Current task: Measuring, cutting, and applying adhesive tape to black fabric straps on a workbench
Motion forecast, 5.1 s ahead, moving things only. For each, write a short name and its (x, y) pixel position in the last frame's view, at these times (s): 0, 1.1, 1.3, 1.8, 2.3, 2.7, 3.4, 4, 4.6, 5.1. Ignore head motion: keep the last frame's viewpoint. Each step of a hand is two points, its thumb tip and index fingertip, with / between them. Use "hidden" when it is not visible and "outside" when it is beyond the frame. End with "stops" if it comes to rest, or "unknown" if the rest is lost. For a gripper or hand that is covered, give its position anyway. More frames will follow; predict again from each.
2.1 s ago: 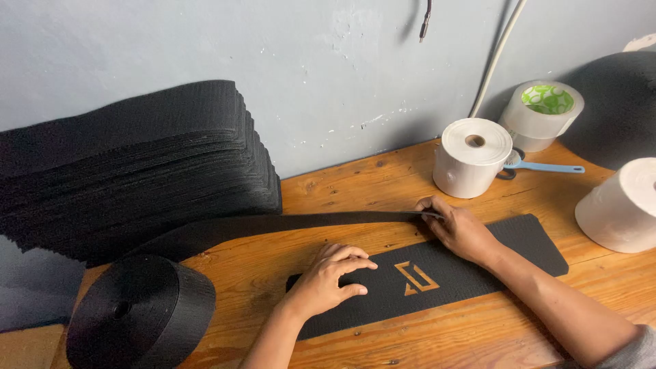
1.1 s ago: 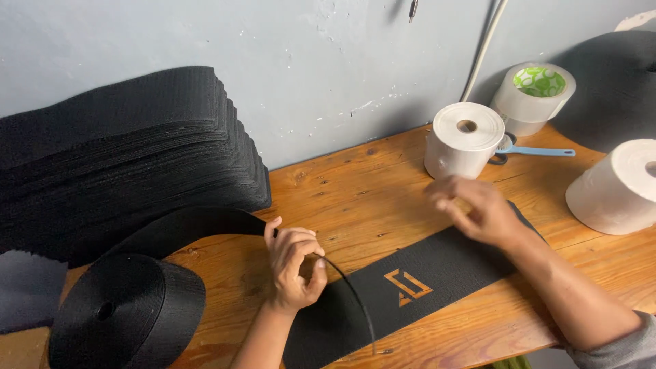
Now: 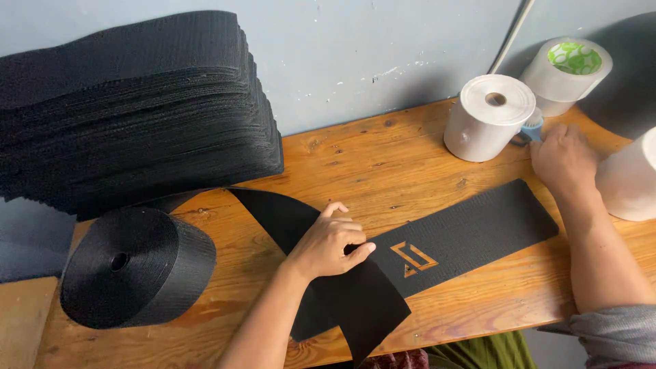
roll of black hook-and-loop strap: (138, 266) (129, 265) (130, 267) (133, 268) (132, 269) (122, 275) (114, 281) (132, 266) (147, 252) (150, 245)
black adhesive-backed pad with logo cutout: (420, 258) (420, 258) (420, 258) (420, 258) (420, 258) (420, 258) (388, 235) (390, 228) (390, 228) (401, 244)
light blue brush: (535, 134) (426, 137) (465, 169) (628, 238) (607, 224) (529, 169) (551, 174) stops
left hand: (374, 246)/(348, 254) (369, 276)/(370, 259) (368, 279)/(370, 262) (360, 284)/(364, 270) (367, 276)/(364, 268) (361, 262)/(354, 254) (365, 204)/(359, 207) (369, 193)/(366, 187) (346, 189)/(335, 192) (356, 199)/(343, 203)
right hand: (532, 144)/(553, 138) (427, 152)/(427, 137) (475, 182)/(467, 166) (655, 254)/(635, 233) (629, 239)/(614, 218) (525, 193)/(525, 168) (459, 233)/(462, 193) (447, 194)/(457, 199) (437, 216)/(420, 195) (437, 230)/(426, 197)

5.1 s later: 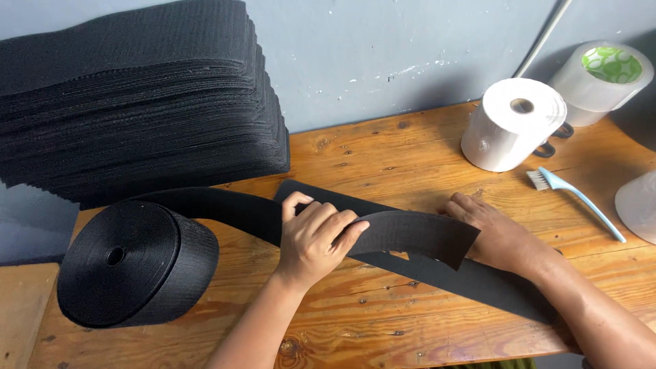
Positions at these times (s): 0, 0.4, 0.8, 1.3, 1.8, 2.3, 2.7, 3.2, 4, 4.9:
roll of black hook-and-loop strap: (137, 261) (132, 261) (134, 259) (133, 262) (137, 260) (131, 271) (119, 277) (114, 265) (122, 259) (111, 269)
black adhesive-backed pad with logo cutout: (410, 260) (410, 229) (405, 227) (393, 200) (399, 181) (385, 207) (387, 201) (354, 193) (347, 162) (345, 182)
left hand: (365, 218)/(351, 221) (378, 230)/(363, 230) (378, 225)/(357, 230) (360, 209)/(348, 208) (328, 228)/(324, 209) outside (283, 200)/(291, 186) (233, 181)/(239, 178) (233, 189)/(237, 182) (189, 203)/(204, 198)
right hand: (450, 249)/(441, 213) (449, 219)/(452, 210) (440, 236)/(447, 224) (444, 218)/(458, 214) (466, 198)/(482, 195) (450, 213)/(465, 212) (453, 211)/(464, 211) (439, 240)/(457, 238) (471, 203)/(475, 203) (485, 190)/(494, 189)

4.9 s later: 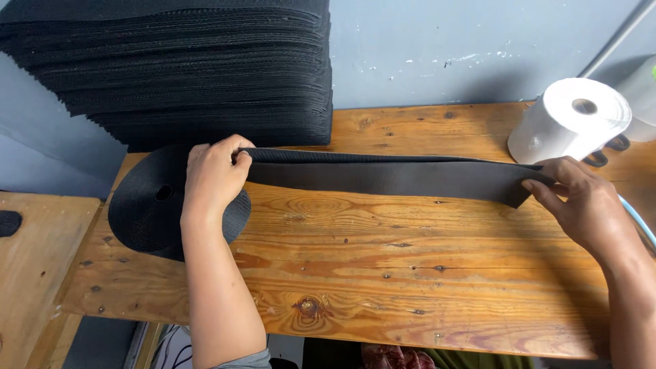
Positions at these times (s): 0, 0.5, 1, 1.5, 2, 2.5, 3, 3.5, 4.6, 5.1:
roll of black hook-and-loop strap: (166, 200) (163, 202) (163, 199) (175, 197) stops
black adhesive-backed pad with logo cutout: (390, 159) (385, 167) (385, 160) (389, 154) (391, 156) (392, 154) (408, 151) (408, 152) (400, 174) (417, 175)
left hand: (241, 154)/(253, 152) (225, 156)/(245, 163) (247, 161)/(247, 161) (253, 150)/(260, 147) (251, 148)/(257, 153) (255, 148)/(262, 149) (266, 155)/(268, 154) (266, 162)/(271, 154) (273, 166)/(281, 166) (282, 168)/(282, 166)
right hand: (532, 187)/(542, 187) (532, 191)/(535, 183) (545, 186)/(549, 180) (542, 195)/(548, 196) (539, 193)/(546, 194) (540, 188)/(548, 187) (556, 186)/(565, 184) (566, 192)/(561, 174) (534, 200)/(508, 186) (512, 187)/(500, 172)

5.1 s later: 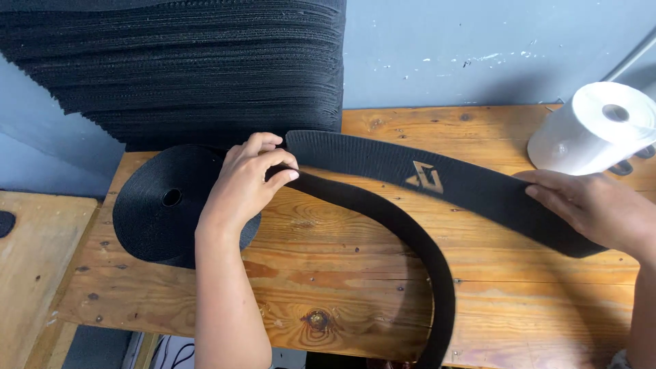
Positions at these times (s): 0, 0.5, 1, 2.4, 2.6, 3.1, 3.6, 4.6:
black adhesive-backed pad with logo cutout: (433, 180) (414, 216) (415, 211) (418, 171) (412, 145) (428, 135) (422, 142) (430, 151)
left hand: (294, 175)/(293, 172) (299, 175)/(293, 171) (306, 180)/(291, 172) (318, 151)/(298, 152) (317, 147)/(298, 148) (313, 152)/(300, 147) (308, 159)/(302, 156) (276, 154)/(281, 154)
right hand: (537, 196)/(523, 180) (475, 252)/(457, 222) (481, 227)/(466, 201) (460, 292)/(436, 255) (497, 240)/(484, 198) (564, 183)/(567, 168) (558, 195)/(568, 171) (580, 179)/(586, 190)

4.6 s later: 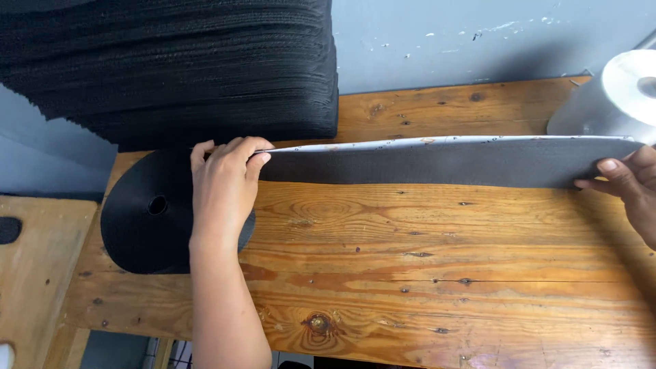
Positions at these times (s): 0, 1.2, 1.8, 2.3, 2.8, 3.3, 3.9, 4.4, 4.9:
roll of black hook-and-loop strap: (164, 211) (172, 213) (184, 212) (187, 214) (188, 215) (184, 211) (180, 220) (181, 230) (185, 229)
black adhesive-backed pad with logo cutout: (436, 140) (454, 150) (454, 124) (466, 134) (472, 141) (480, 153) (460, 194) (458, 202) (458, 205)
left hand: (264, 155)/(269, 154) (270, 166)/(278, 163) (291, 158)/(296, 156) (286, 158)/(292, 156) (292, 156)/(297, 153) (294, 162)/(299, 160) (301, 207)/(303, 203) (304, 224)/(307, 219) (306, 229)/(308, 226)
right hand: (609, 163)/(615, 175) (626, 161)/(630, 166) (626, 128)/(626, 131) (636, 152)/(654, 161) (653, 165)/(655, 170) outside/(645, 160) (642, 198)/(634, 180) (626, 204)/(626, 183) (627, 213)/(620, 193)

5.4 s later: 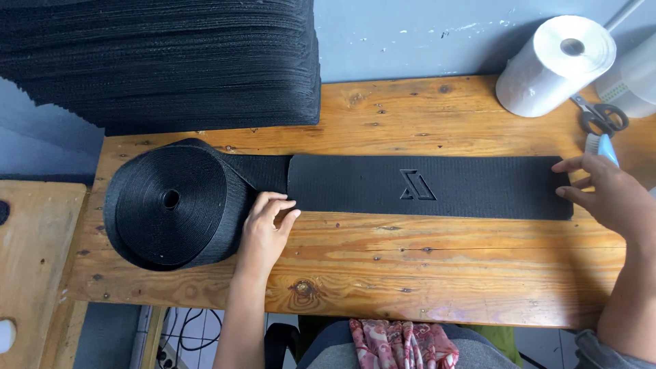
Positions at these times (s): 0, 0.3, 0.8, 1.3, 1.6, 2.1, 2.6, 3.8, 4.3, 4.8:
roll of black hook-and-loop strap: (178, 205) (184, 204) (186, 206) (174, 206) (165, 208) (147, 205) (143, 198) (144, 199) (148, 201) (169, 195)
left hand: (297, 212)/(294, 204) (297, 209)/(295, 204) (297, 208)/(295, 203) (293, 208)/(290, 202) (279, 222)/(282, 195) (238, 234)/(245, 221) (277, 169)/(293, 188) (295, 182)/(295, 188) (288, 181)/(288, 190) (282, 181)/(282, 188)
right hand: (561, 193)/(556, 172) (559, 193)/(562, 176) (557, 195)/(560, 170) (392, 200)/(381, 170) (382, 204)/(370, 176) (398, 202)/(385, 174) (398, 205)/(389, 173) (373, 208)/(365, 170) (543, 157)/(545, 137) (564, 158)/(562, 171)

